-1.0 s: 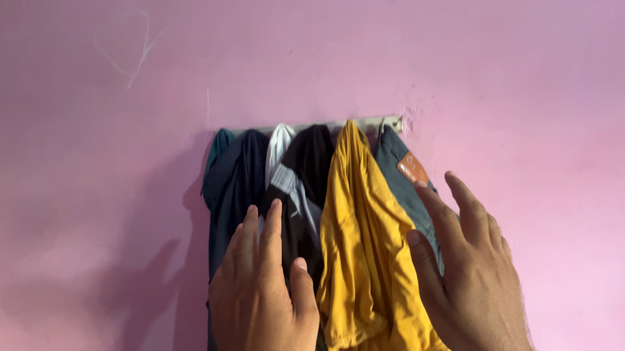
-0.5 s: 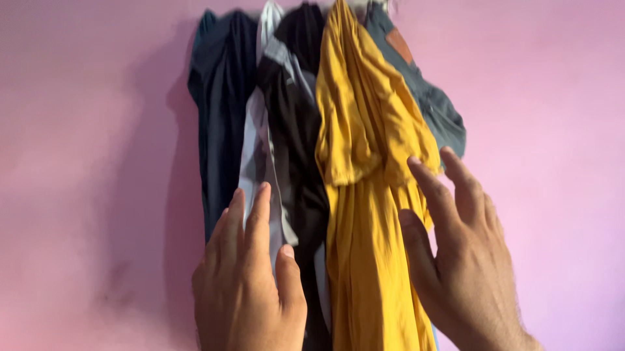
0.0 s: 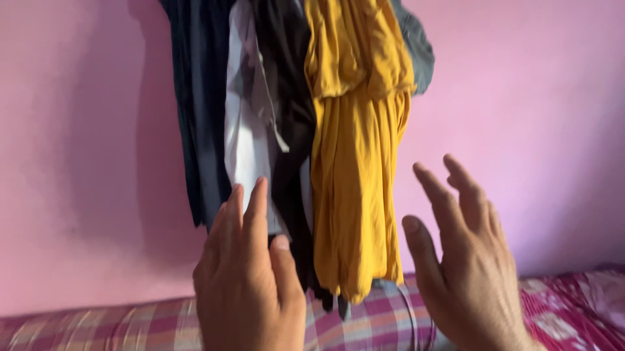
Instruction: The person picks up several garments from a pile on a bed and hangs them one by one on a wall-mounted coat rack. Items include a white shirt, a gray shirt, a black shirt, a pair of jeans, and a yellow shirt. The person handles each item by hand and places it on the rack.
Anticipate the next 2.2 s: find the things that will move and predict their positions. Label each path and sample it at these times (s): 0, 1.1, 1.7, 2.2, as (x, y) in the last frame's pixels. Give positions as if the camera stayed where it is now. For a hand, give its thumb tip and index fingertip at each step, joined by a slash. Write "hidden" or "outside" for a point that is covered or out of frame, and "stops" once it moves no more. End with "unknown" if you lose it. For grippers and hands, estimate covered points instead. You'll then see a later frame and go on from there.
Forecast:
left hand: (276, 240)/(255, 181) outside/(311, 296) outside/(344, 305) outside/(364, 300)
right hand: (409, 221)/(423, 169) (447, 342)/(458, 284) (454, 344)/(462, 291) (440, 339)/(445, 293)

